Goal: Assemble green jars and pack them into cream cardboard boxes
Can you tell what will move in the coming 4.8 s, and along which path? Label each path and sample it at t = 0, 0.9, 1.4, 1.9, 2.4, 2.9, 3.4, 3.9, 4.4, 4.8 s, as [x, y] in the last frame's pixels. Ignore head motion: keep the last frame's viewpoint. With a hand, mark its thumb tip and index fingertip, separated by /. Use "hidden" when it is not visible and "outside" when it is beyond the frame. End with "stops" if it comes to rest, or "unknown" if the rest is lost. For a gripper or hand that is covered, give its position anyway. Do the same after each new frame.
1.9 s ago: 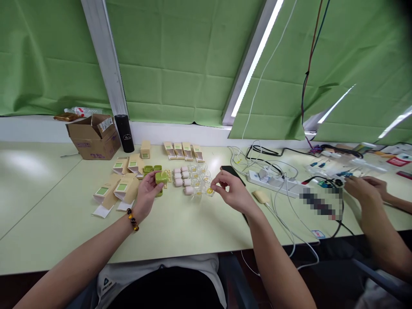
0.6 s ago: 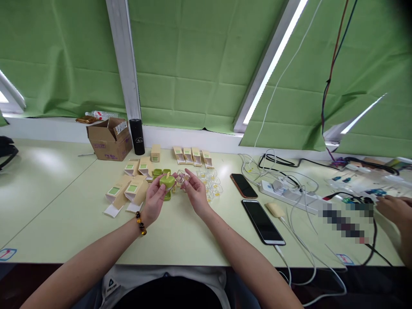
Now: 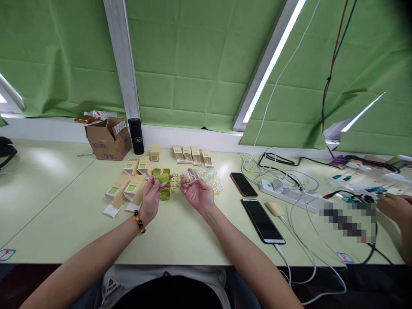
green jar cap with white insert: [162, 178] [165, 178] [171, 181] [173, 179] [173, 179] [174, 181] [174, 180] [173, 183] [169, 187] [162, 179]
clear plastic jar body: [191, 177] [177, 184] [178, 186] [178, 184] [177, 184] [178, 187] [178, 185] [177, 185] [175, 189] [176, 185]
left hand: [160, 179]/[163, 175] [164, 178]/[167, 174] [171, 186]/[171, 178] [169, 182]/[169, 175] [170, 182]/[167, 178] [171, 185]/[168, 178] [171, 184]/[168, 177] [172, 183]/[172, 176] [166, 178]/[167, 183] [156, 171]/[159, 175]
right hand: [196, 177]/[191, 170] [177, 191]/[181, 180] [176, 193]/[180, 182] [176, 190]/[183, 179] [176, 188]/[179, 177] [176, 188]/[180, 177] [174, 190]/[181, 177] [170, 193]/[179, 180] [172, 195]/[174, 186] [172, 193]/[178, 181]

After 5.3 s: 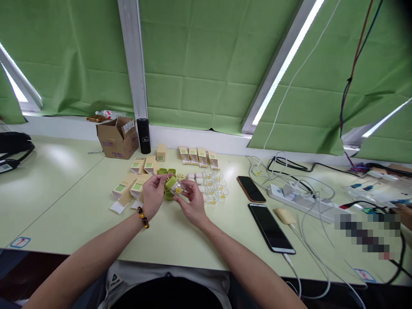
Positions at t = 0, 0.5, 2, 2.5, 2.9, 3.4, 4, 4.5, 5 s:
green jar cap with white insert: [171, 184] [174, 185] [178, 184] [179, 182] [181, 183] [185, 191] [179, 211] stops
clear plastic jar body: [179, 188] [180, 189] [178, 189] [180, 189] [181, 190] [190, 196] [179, 218] stops
left hand: [167, 175]/[170, 176] [170, 177]/[173, 179] [175, 180]/[181, 179] [180, 189]/[176, 178] [183, 191]/[177, 179] [165, 170]/[161, 165] [180, 168]/[182, 159] [184, 169]/[186, 159] [191, 155]/[188, 152]
right hand: [173, 197]/[181, 184] [173, 198]/[182, 184] [180, 192]/[183, 180] [181, 194]/[185, 179] [182, 189]/[184, 178] [193, 196]/[193, 186] [184, 221]/[181, 201] [195, 210]/[190, 198] [199, 207]/[196, 195]

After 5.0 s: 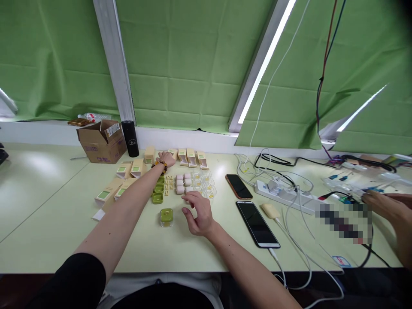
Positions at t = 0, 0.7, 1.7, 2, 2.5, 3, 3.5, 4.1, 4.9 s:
cream cardboard box: [173, 154] [173, 164] [162, 192] [164, 197] [162, 202] [156, 180] [160, 183] [163, 183] [166, 182]
left hand: [180, 156]/[177, 153] [167, 189]/[163, 167] [158, 192]/[160, 181] [157, 198]/[164, 199] [163, 204]/[163, 194] [157, 189]/[157, 174] [159, 189]/[156, 176] [164, 195]/[164, 184] [166, 202]/[168, 182]
right hand: [185, 209]/[181, 198] [173, 183]/[176, 173] [175, 196]/[177, 177] [176, 202]/[178, 186] [177, 204]/[179, 190] [173, 203]/[172, 186] [176, 200]/[169, 188] [177, 196]/[171, 185] [178, 192]/[175, 183]

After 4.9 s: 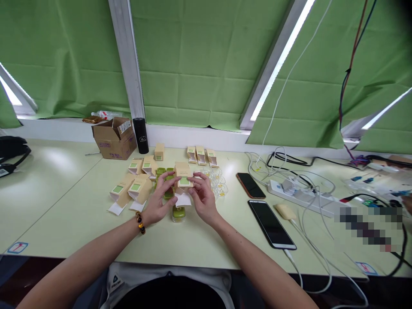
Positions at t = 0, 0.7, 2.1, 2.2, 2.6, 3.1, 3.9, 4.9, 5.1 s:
green jar cap with white insert: [179, 211] [179, 211] [179, 211] [179, 211] [179, 211] [178, 210] [184, 205] [186, 203] [187, 203]
clear plastic jar body: [179, 219] [179, 219] [179, 219] [179, 219] [179, 219] [178, 219] [183, 212] [186, 211] [186, 210]
cream cardboard box: [183, 178] [181, 181] [180, 179] [180, 179] [175, 177] [167, 177] [174, 196] [173, 202] [173, 204]
left hand: [179, 198]/[181, 178] [177, 194]/[176, 179] [177, 192]/[176, 184] [177, 192]/[176, 183] [175, 190]/[165, 173] [163, 179]/[157, 165] [169, 186]/[172, 177] [172, 190]/[176, 191] [172, 193]/[178, 191]
right hand: [191, 188]/[188, 180] [188, 192]/[184, 182] [186, 193]/[183, 184] [187, 193]/[183, 184] [181, 205]/[173, 191] [177, 213]/[174, 196] [182, 213]/[183, 201] [188, 212]/[186, 199] [188, 211]/[187, 200]

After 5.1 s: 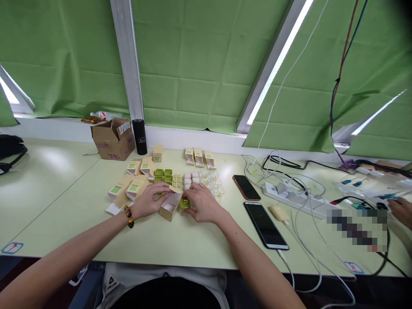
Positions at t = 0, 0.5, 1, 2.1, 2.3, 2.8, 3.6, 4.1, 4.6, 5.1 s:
green jar cap with white insert: [184, 203] [192, 186] [182, 192] [172, 205] [172, 206] [174, 206] hidden hidden hidden hidden
clear plastic jar body: [183, 211] [184, 186] [174, 192] hidden hidden hidden hidden hidden hidden hidden
left hand: [170, 194]/[175, 192] [170, 196]/[175, 189] [167, 197]/[170, 189] [166, 198]/[173, 188] [166, 197]/[173, 187] [169, 198]/[170, 190] [168, 201]/[170, 199] [165, 202]/[168, 201] [167, 210]/[168, 209] [167, 212]/[167, 213]
right hand: [185, 211]/[184, 201] [192, 192]/[191, 179] [182, 200]/[180, 185] [176, 202]/[175, 205] [176, 202]/[174, 205] [182, 197]/[184, 187] [179, 206]/[177, 193] [180, 208]/[179, 206] [179, 210]/[178, 211] [179, 212]/[178, 213]

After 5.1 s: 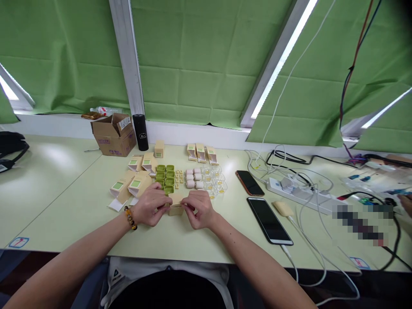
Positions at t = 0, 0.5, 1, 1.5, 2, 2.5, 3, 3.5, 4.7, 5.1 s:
cream cardboard box: [176, 204] [176, 204] [175, 204] [178, 201] [179, 200] [181, 202] [183, 198] [175, 150] [171, 151] hidden
left hand: [170, 208]/[169, 209] [167, 206]/[170, 209] [162, 197]/[166, 199] [162, 197]/[167, 200] [168, 196]/[173, 190] [184, 210]/[181, 197] [185, 199]/[185, 191] [175, 152]/[178, 144] [180, 160]/[178, 156] unknown
right hand: [182, 208]/[181, 209] [184, 211]/[183, 211] [188, 202]/[192, 204] [192, 199]/[198, 205] [196, 195]/[201, 202] [194, 194]/[201, 205] [192, 196]/[202, 211] [184, 204]/[194, 217] [182, 208]/[191, 219] [181, 208]/[190, 220]

